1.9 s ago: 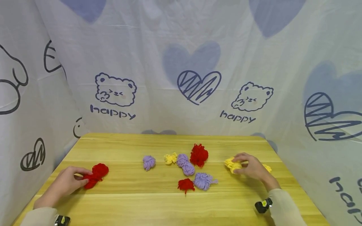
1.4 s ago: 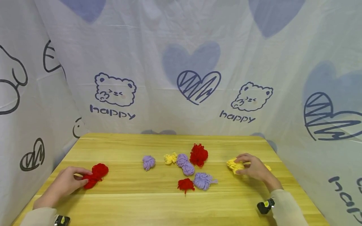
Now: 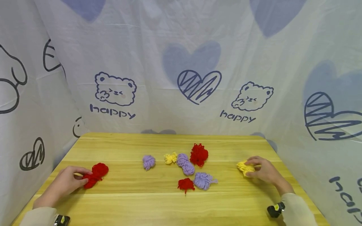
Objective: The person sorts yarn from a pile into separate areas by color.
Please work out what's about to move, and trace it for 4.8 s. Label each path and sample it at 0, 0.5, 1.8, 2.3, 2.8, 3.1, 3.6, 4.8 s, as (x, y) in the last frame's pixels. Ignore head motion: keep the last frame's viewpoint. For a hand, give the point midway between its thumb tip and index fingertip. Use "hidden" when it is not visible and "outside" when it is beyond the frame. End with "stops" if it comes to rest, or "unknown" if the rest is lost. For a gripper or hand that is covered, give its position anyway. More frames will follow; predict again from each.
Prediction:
yellow yarn ball: (246, 168) (249, 168) (259, 169) (260, 169) (260, 168) (260, 168) (261, 169) hidden
right hand: (240, 167) (244, 168) (253, 168) (253, 168) (255, 167) (256, 167) (256, 168) (238, 158)

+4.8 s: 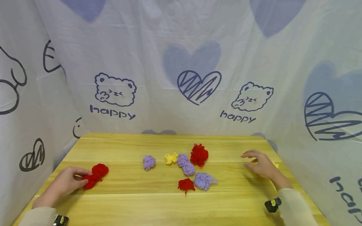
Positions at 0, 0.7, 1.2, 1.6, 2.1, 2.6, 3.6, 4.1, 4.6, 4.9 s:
small loose yellow yarn bundle: (171, 158) (171, 158) (171, 158) (171, 158) (171, 158) (171, 158) (170, 159) (168, 162) (166, 166) (166, 165)
right hand: (238, 158) (214, 157) (203, 156) (194, 155) (183, 153) (176, 153) (170, 157) (168, 159) (166, 161) (165, 160)

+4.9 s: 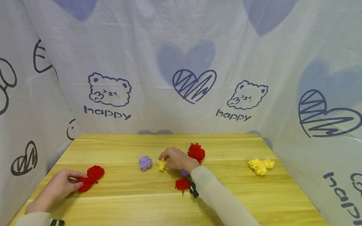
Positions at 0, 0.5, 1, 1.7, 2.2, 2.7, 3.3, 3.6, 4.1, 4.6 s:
small loose yellow yarn bundle: (162, 164) (164, 158) (169, 157) (179, 156) (189, 156) (200, 154) (215, 154) (221, 154) (227, 156) (234, 157)
right hand: (162, 160) (163, 154) (167, 153) (177, 152) (187, 151) (198, 151) (212, 150) (217, 151) (223, 152) (230, 153)

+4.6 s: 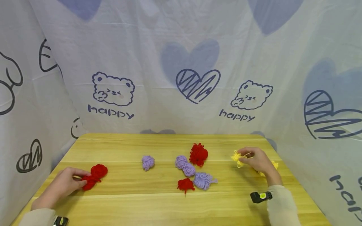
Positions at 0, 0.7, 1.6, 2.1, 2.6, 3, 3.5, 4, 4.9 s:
small loose yellow yarn bundle: (238, 158) (245, 163) (246, 166) (247, 167) (247, 168) (249, 169) stops
right hand: (233, 154) (241, 159) (242, 162) (244, 162) (244, 163) (244, 163) (244, 164) (245, 163) (241, 156)

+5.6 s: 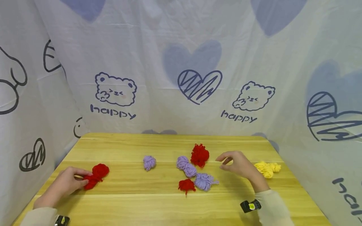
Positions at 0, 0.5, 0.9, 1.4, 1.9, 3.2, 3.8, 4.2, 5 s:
right hand: (215, 162) (201, 168) (195, 170) (190, 174) (187, 175) (182, 182) (180, 185) stops

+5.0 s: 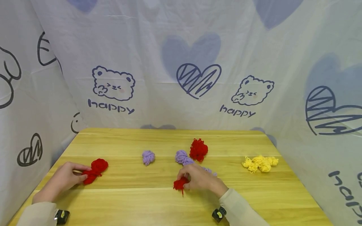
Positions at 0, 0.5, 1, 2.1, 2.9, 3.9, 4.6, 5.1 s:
small red yarn bundle: (180, 184) (178, 181) (170, 177) (140, 167) (120, 170) (109, 173) stops
right hand: (179, 180) (177, 178) (169, 173) (140, 165) (123, 168) (113, 170) (110, 169) (121, 162)

